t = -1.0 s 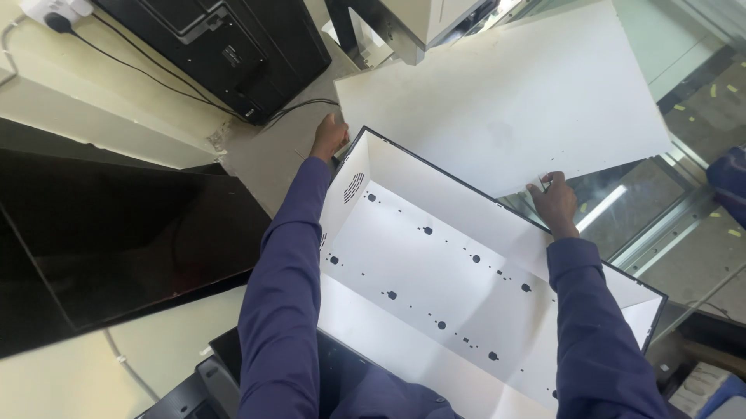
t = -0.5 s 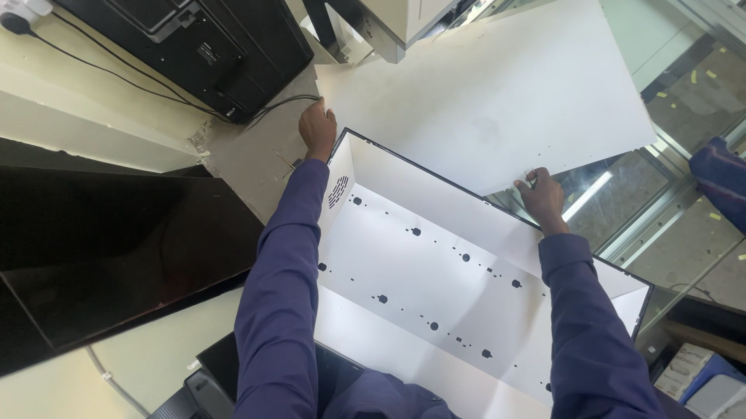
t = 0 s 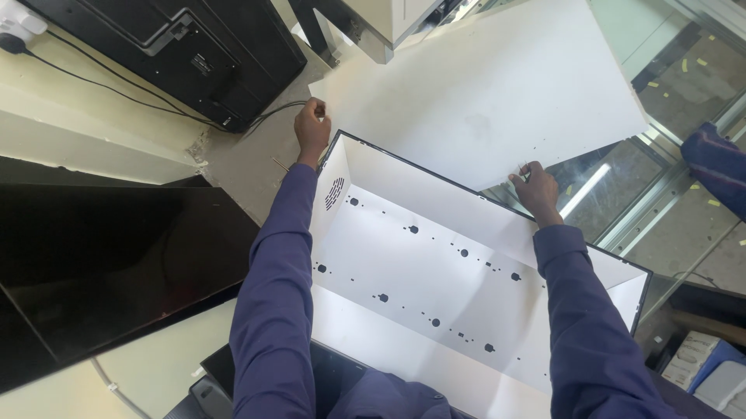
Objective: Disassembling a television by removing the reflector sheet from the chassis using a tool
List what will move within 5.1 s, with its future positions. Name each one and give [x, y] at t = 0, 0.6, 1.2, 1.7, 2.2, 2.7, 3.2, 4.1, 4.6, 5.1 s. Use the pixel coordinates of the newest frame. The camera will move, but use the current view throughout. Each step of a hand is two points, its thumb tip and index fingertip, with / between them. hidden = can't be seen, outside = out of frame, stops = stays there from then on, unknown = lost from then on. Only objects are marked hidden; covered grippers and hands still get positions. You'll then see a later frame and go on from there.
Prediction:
large white plastic sheet stack: [478, 95] [484, 95] [525, 88] [543, 83] [574, 75] [585, 112] [577, 197] outside [665, 379] [515, 335]
thin black tweezers: [523, 178] [530, 175] [520, 181] [533, 169] [566, 150] [526, 258] [497, 346] outside hidden hidden
left hand: [329, 118]/[325, 107] [332, 99]/[325, 82] [379, 108]/[361, 68] [402, 98]/[385, 80] [438, 98]/[426, 80] [477, 164]/[466, 143] [501, 298]/[484, 258] [417, 322]/[438, 322] [333, 242]/[377, 224] [300, 331]/[291, 290]
right hand: [512, 173]/[522, 173] [514, 173]/[523, 173] [507, 165]/[509, 167] [522, 150]/[516, 152] [547, 144]/[553, 136] [556, 232]/[543, 231] [531, 316]/[525, 318] outside unknown

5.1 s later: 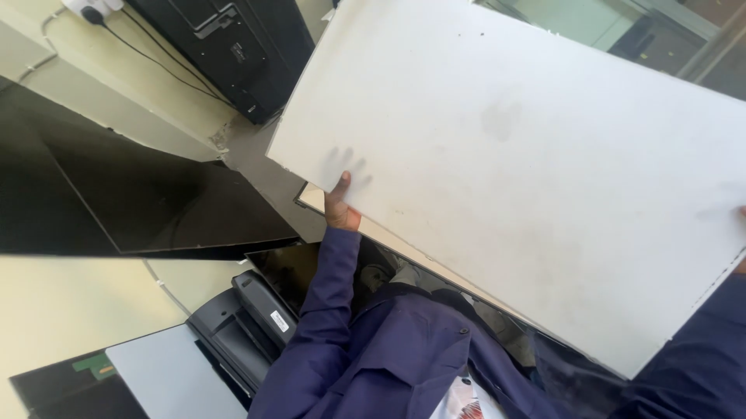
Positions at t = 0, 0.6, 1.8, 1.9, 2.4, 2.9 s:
large white plastic sheet stack: [513, 163] [451, 161] [461, 157] [458, 159] [461, 172] [464, 177]
left hand: [348, 168]/[337, 151] [275, 206]/[276, 184] [204, 198]/[211, 196] [201, 200]/[208, 198] [214, 194]/[220, 198] [224, 188]/[230, 199]

